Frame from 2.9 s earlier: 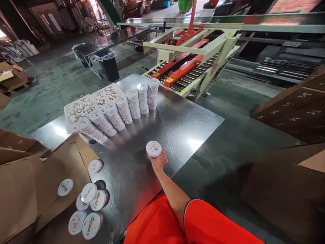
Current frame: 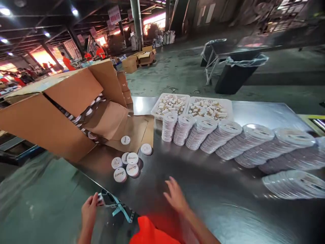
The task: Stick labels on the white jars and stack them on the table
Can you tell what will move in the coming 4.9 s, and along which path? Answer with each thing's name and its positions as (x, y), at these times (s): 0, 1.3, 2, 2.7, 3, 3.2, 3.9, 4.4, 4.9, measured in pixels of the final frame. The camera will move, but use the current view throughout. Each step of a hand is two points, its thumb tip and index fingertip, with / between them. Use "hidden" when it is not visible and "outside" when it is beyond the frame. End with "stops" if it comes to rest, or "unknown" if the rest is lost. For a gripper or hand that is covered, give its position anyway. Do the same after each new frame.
round white jar: (120, 175) (128, 184) (134, 187) (138, 191) (136, 192) (136, 192) (132, 189) (130, 185) (130, 185)
round white jar: (133, 159) (145, 193) (149, 177) (148, 177) (152, 184) (153, 192) (149, 192) (149, 192) (144, 188)
round white jar: (133, 170) (162, 192) (166, 198) (163, 194) (169, 187) (168, 189) stops
strip of barcode labels: (101, 200) (120, 191) (126, 193) (132, 203) (143, 206) (146, 200) (130, 209) (127, 208) (131, 208)
left hand: (99, 191)/(100, 201) (125, 179)/(124, 185) (133, 180)/(129, 186) (141, 191)/(138, 197) (152, 199)/(148, 204) (148, 200)/(146, 206) (133, 203)/(131, 209) (129, 201)/(127, 207) (132, 201)/(130, 208)
right hand: (166, 191)/(165, 182) (151, 202)/(146, 191) (154, 175)/(156, 172) (162, 199)/(161, 191) (169, 183)/(172, 183) (171, 192)/(174, 183) (150, 203)/(149, 188) (145, 198)/(151, 185) (151, 186)/(158, 179)

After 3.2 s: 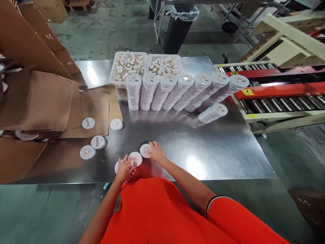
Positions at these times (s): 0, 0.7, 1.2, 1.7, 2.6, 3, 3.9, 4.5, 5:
round white jar: (120, 167) (115, 167) (112, 165) stops
round white jar: (135, 159) (132, 161) (131, 161) (126, 160) stops
round white jar: (146, 150) (146, 151) (146, 151) (148, 150) (141, 157) (143, 156) (139, 157) stops
round white jar: (117, 125) (117, 125) (117, 125) (117, 125) (117, 125) (117, 125) (117, 125) (138, 133) (152, 153)
strip of barcode labels: (131, 169) (119, 183) (115, 185) (119, 182) (123, 179) (123, 179) (123, 178) (112, 177) (116, 180)
left hand: (133, 168)/(132, 173) (120, 178)/(120, 183) (116, 178)/(115, 184) (119, 176)/(119, 182) (124, 173)/(123, 179) (124, 174)/(122, 180) (123, 173)/(123, 179) (110, 172)/(113, 179) (116, 174)/(116, 178)
right hand: (149, 152)/(149, 144) (135, 168)/(130, 158) (129, 168)/(132, 155) (132, 156)/(137, 147) (141, 161)/(143, 151) (146, 159)/(144, 152) (137, 147)/(136, 138) (141, 141)/(136, 129) (158, 160)/(147, 147)

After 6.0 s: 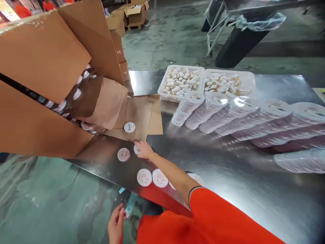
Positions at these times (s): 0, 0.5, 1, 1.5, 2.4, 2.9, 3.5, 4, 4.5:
round white jar: (139, 148) (219, 175) (223, 193) (214, 187) (219, 190) stops
strip of barcode labels: (127, 213) (143, 201) (160, 212) (176, 210) (197, 223) (201, 222) (206, 217) stops
left hand: (123, 209)/(125, 210) (143, 196)/(140, 192) (162, 207)/(154, 205) (175, 200)/(171, 197) (194, 212)/(187, 201) (196, 205)/(190, 211) (216, 213)/(213, 211) (215, 211)/(213, 211) (215, 211)/(215, 214)
right hand: (139, 156)/(134, 144) (223, 175)/(220, 168) (218, 193)/(218, 175) (216, 201)/(216, 177) (199, 215)/(195, 212) (204, 208)/(202, 208) unknown

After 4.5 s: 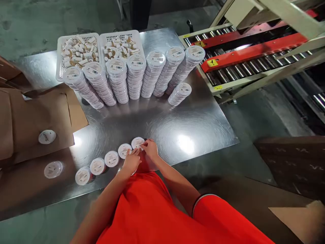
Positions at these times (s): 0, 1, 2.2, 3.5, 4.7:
strip of barcode labels: (130, 172) (118, 176) hidden (112, 175) (111, 181)
left hand: (139, 160)/(141, 162) (121, 162)/(121, 164) (126, 166)/(129, 166) unknown
right hand: (142, 145)/(144, 146) (122, 163)/(123, 158) (130, 151)/(129, 153) (116, 160)/(116, 156) (117, 158)/(117, 159)

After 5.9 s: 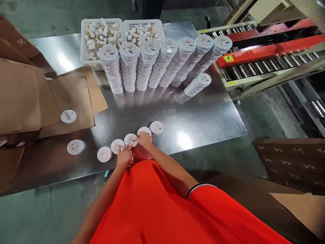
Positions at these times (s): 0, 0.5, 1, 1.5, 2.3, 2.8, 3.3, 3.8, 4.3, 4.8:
strip of barcode labels: (131, 161) (125, 160) (121, 161) hidden hidden (110, 165) (109, 167) hidden hidden hidden
left hand: (132, 153)/(133, 157) (119, 152)/(120, 149) (117, 154)/(116, 163) (121, 160)/(122, 161) (120, 160)/(123, 162) (104, 158)/(108, 157) (104, 162)/(106, 167) (108, 167)/(110, 170) stops
right hand: (137, 139)/(138, 139) (120, 152)/(121, 149) (120, 150)/(121, 152) (122, 146)/(123, 147) (122, 144)/(125, 142) (108, 160)/(109, 156) (105, 160)/(106, 160) (110, 153)/(110, 154) (109, 152)/(110, 154) (108, 152)/(110, 149)

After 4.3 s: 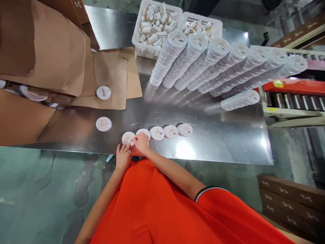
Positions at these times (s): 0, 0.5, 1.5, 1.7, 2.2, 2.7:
round white jar: (128, 139) (128, 139) (128, 139) (128, 139) (128, 140) (142, 137)
round white jar: (185, 130) (185, 130) (173, 130) (174, 129) (178, 130) (178, 130)
strip of barcode labels: hidden hidden (129, 161) (131, 162) (124, 168) (121, 169)
left hand: (130, 152)/(131, 155) (130, 153)/(132, 156) (129, 157)/(129, 163) (131, 160)/(131, 165) (124, 164)/(125, 170) (121, 166)/(122, 171)
right hand: (135, 139)/(134, 140) (132, 139)/(135, 137) (171, 138)/(171, 128) (172, 137)/(172, 128) (129, 150)/(124, 139) (146, 144)/(142, 134)

